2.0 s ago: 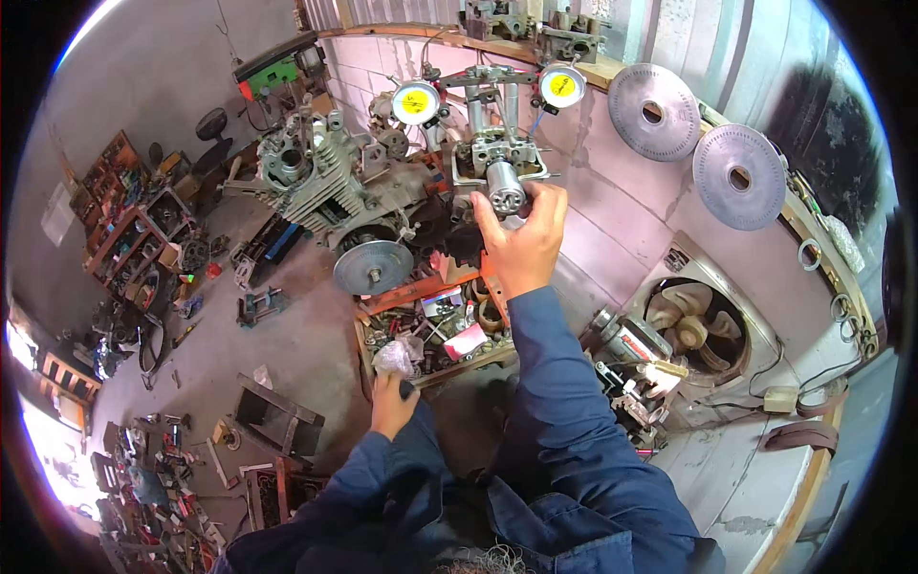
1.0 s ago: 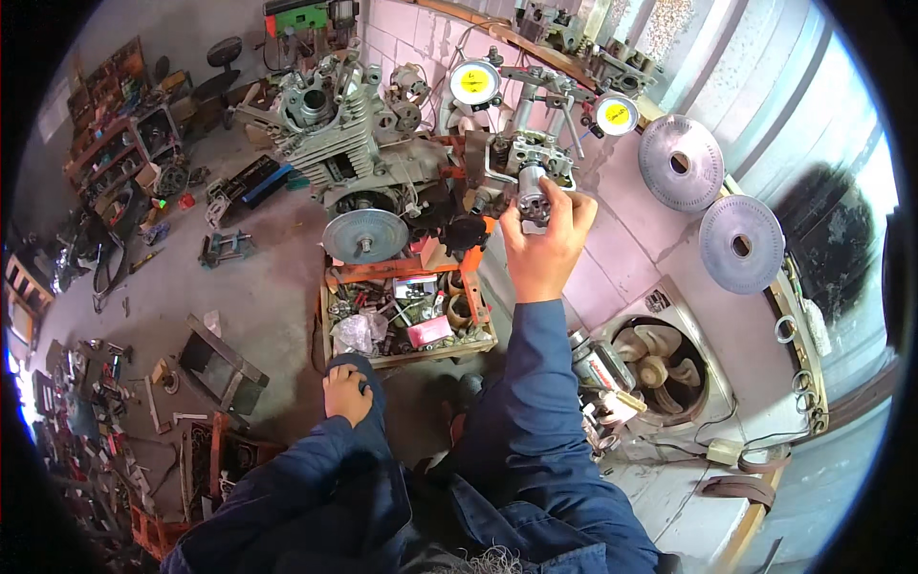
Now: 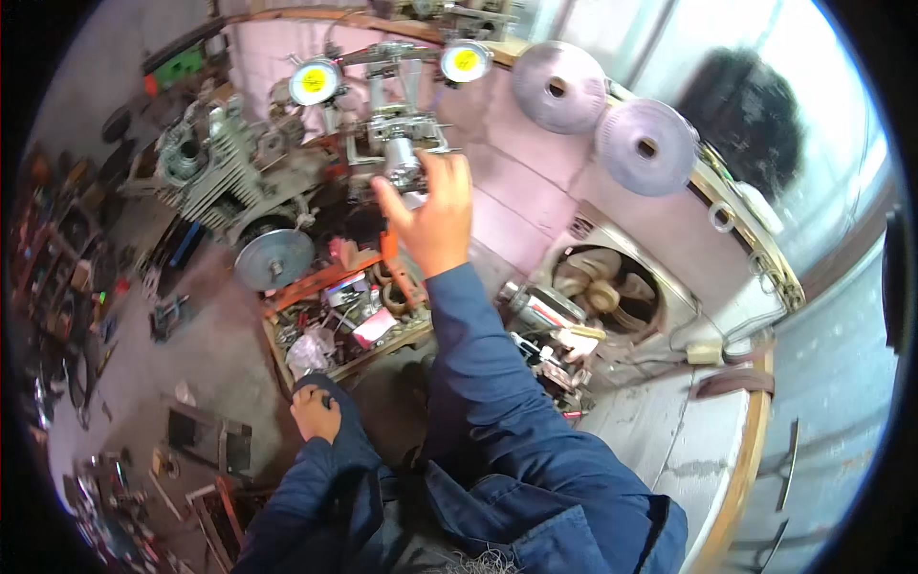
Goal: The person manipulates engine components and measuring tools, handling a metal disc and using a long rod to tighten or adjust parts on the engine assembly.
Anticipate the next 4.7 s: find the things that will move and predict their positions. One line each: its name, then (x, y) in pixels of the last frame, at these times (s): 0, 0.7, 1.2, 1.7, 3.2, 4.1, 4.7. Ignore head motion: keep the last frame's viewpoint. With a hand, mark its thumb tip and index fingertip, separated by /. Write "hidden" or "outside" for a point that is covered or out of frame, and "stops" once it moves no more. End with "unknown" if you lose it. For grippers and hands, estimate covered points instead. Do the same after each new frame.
graduated metal degree wheel: (647, 146) (655, 145) (408, 170) (405, 166) (405, 165) (413, 173) (413, 173)
left hand: (334, 403)/(328, 396) (334, 400)/(328, 396) (340, 368)/(327, 359) (391, 176)/(372, 151) (388, 174)/(357, 138) (363, 312)/(365, 310) (370, 310)/(372, 304)
right hand: (382, 184)/(421, 153) (655, 181)/(660, 175) (450, 179)/(454, 161) (439, 175)/(445, 164) (435, 169)/(448, 145) (533, 252)/(552, 234) (508, 250)/(519, 230)

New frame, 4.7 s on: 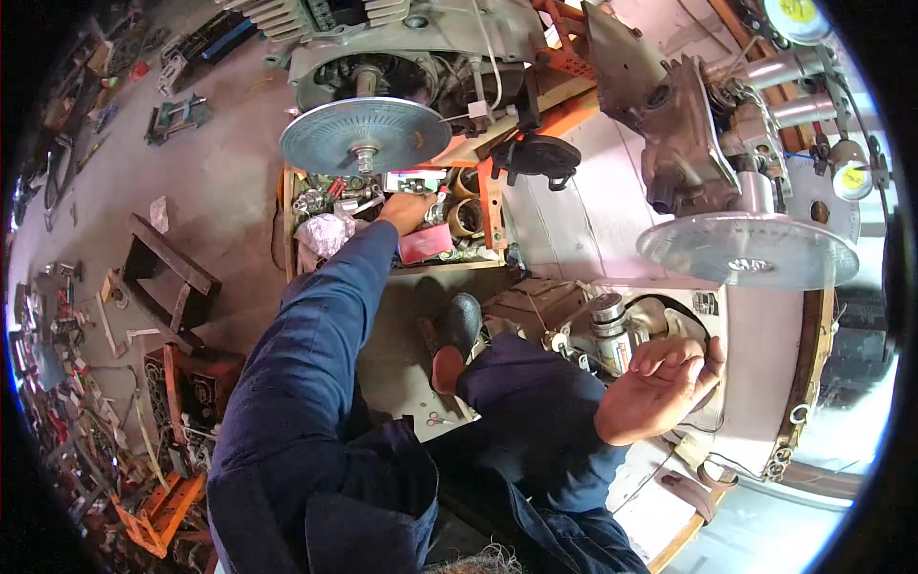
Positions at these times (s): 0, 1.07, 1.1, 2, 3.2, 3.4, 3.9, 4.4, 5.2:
left hand: (422, 207)/(427, 201) (422, 211)/(422, 206) (421, 212)/(421, 208) (430, 203)/(428, 205) (431, 214)/(430, 214) (412, 218)/(409, 211) (415, 254)/(419, 242) (418, 216)/(413, 209) (389, 246)/(392, 250)
right hand: (703, 361)/(716, 334) (678, 354)/(693, 327) (678, 354)/(692, 326) (647, 341)/(666, 319) (581, 338)/(600, 313) (584, 340)/(602, 315) (579, 341)/(595, 317) (570, 338)/(584, 314) (486, 299)/(487, 297)

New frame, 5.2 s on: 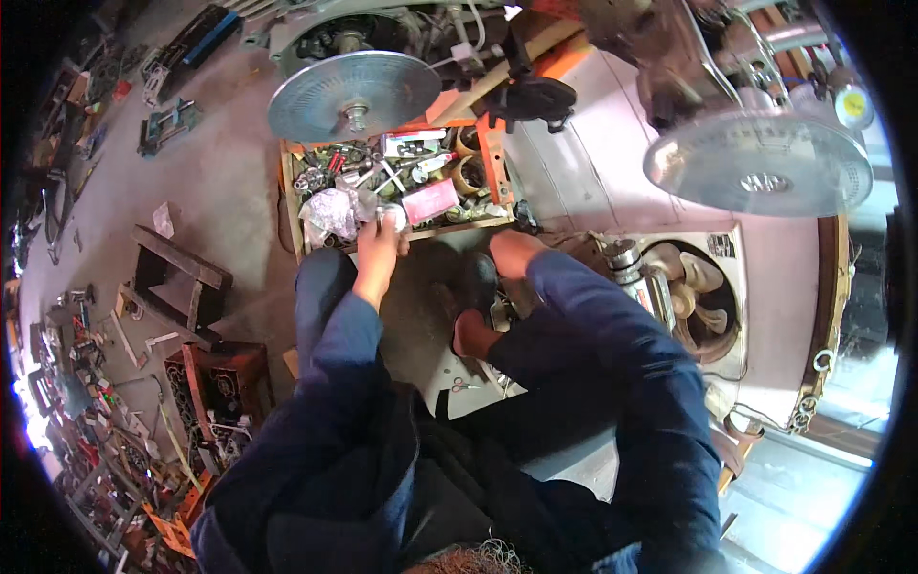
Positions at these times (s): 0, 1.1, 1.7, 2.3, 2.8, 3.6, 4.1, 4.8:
small round metal clamping spacer: (392, 217) (352, 215) (338, 220) (335, 241) (513, 350) (588, 418) (601, 426) (703, 183)
left hand: (392, 213)/(397, 217) (320, 206)/(359, 210) (315, 215)/(344, 212) (315, 236)/(351, 228) (522, 384)/(520, 330) (584, 444)/(571, 413) (596, 452)/(591, 410) (669, 187)/(676, 160)
right hand: (497, 255)/(498, 253) (469, 196)/(471, 203) (467, 198)/(466, 203) (463, 205)/(461, 206) (550, 396)/(564, 384) (606, 426)/(648, 393) (619, 435)/(657, 395) (706, 212)/(723, 203)

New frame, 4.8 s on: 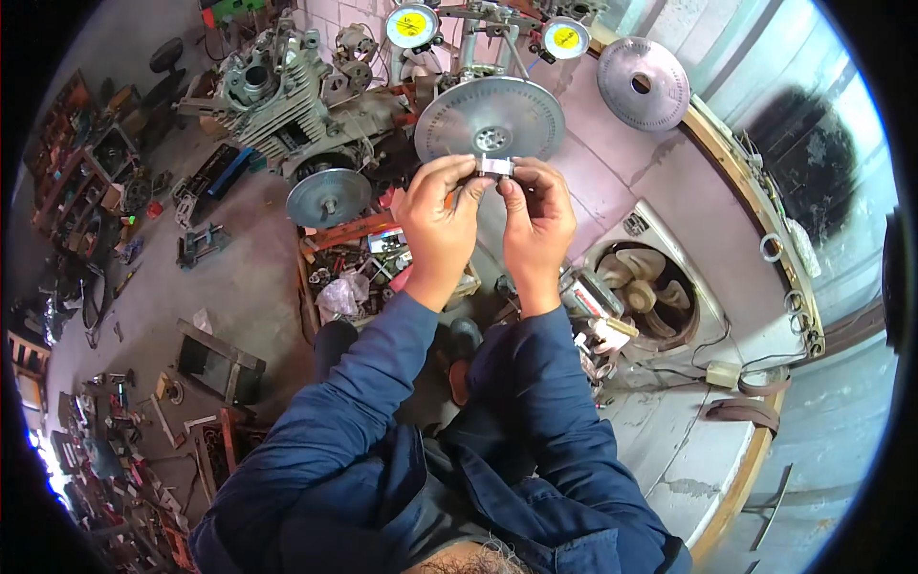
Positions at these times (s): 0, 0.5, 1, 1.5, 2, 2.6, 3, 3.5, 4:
small round metal clamping spacer: (495, 168) (502, 154) (501, 140) (495, 136) (491, 136) (491, 141) (488, 140) (492, 141) (487, 134)
left hand: (480, 182)/(468, 165) (494, 173)/(476, 166) (491, 165)/(485, 143) (480, 158)/(495, 133) (471, 157)/(491, 128) (464, 158)/(486, 128) (458, 152)/(478, 129) (471, 150)/(489, 129) (462, 140)/(480, 122)
right hand: (506, 182)/(516, 171) (511, 168)/(519, 156) (513, 158)/(521, 144) (502, 150)/(514, 146) (500, 141)/(512, 156) (480, 160)/(496, 170) (474, 159)/(489, 158) (475, 160)/(486, 162) (466, 156)/(479, 162)

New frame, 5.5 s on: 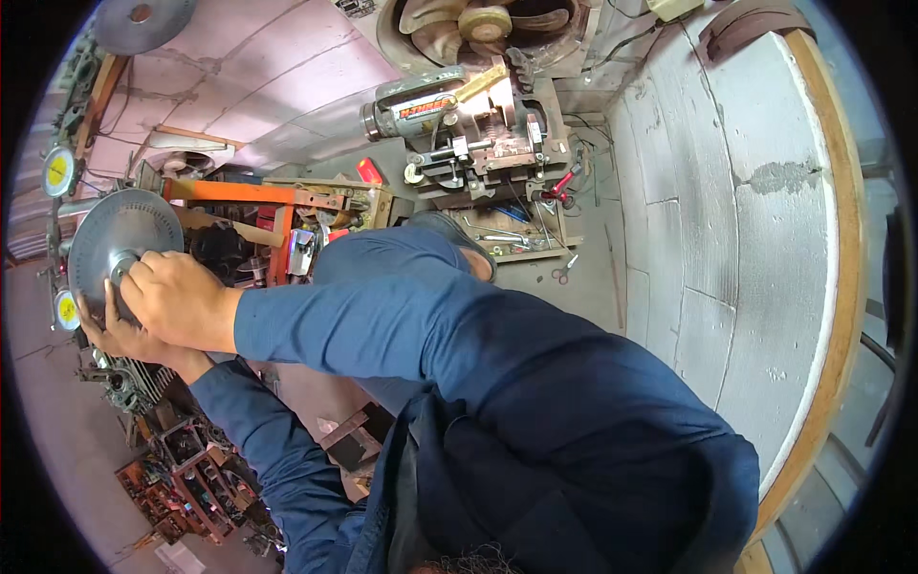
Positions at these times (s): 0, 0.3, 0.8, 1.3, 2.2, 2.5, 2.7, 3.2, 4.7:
small round metal clamping spacer: (123, 267) (121, 258) (130, 267) (135, 262) (154, 273) (158, 270) (158, 270) (142, 263) (140, 261)
left hand: (133, 274)/(106, 276) (127, 285)/(104, 284) (143, 273)/(122, 273) (146, 267)/(124, 266) (161, 278)/(154, 286) (163, 276)/(159, 285) (160, 274)/(153, 284) (151, 268)/(133, 269) (150, 265)/(130, 274)
right hand: (139, 307)/(141, 290) (134, 312)/(137, 295) (148, 292)/(147, 282) (148, 280)/(154, 273) (173, 287)/(175, 281) (176, 285)/(176, 280) (173, 284)/(172, 277) (160, 278)/(157, 272) (155, 273)/(162, 263)

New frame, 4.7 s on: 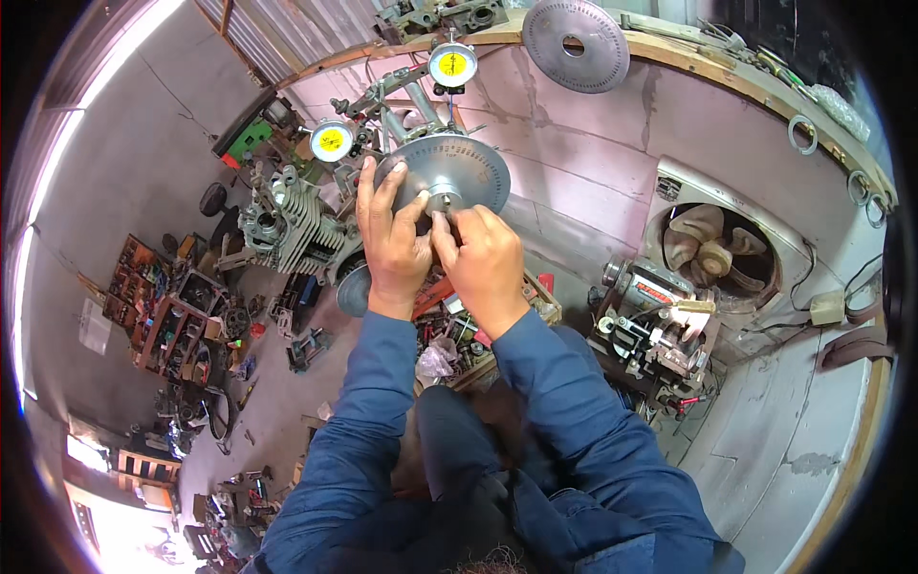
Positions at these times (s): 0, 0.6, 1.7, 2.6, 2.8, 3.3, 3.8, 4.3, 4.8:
long metal hex key: hidden hidden hidden hidden hidden hidden (508, 286) (483, 251) (475, 247)
left hand: (435, 207)/(426, 196) (436, 202)/(431, 192) (440, 201)/(425, 188) (434, 246)/(414, 236) (493, 348)/(482, 346) (652, 430)/(659, 414) (508, 258)/(535, 268) (483, 220)/(506, 226) (473, 231)/(502, 231)
right hand: (443, 220)/(458, 221) (446, 205)/(458, 208) (451, 282)/(473, 279) (620, 426)/(623, 428) (623, 438)/(628, 441) (663, 418)/(665, 415) (536, 368)/(531, 350) (513, 327)/(506, 309) (519, 313)/(512, 298)

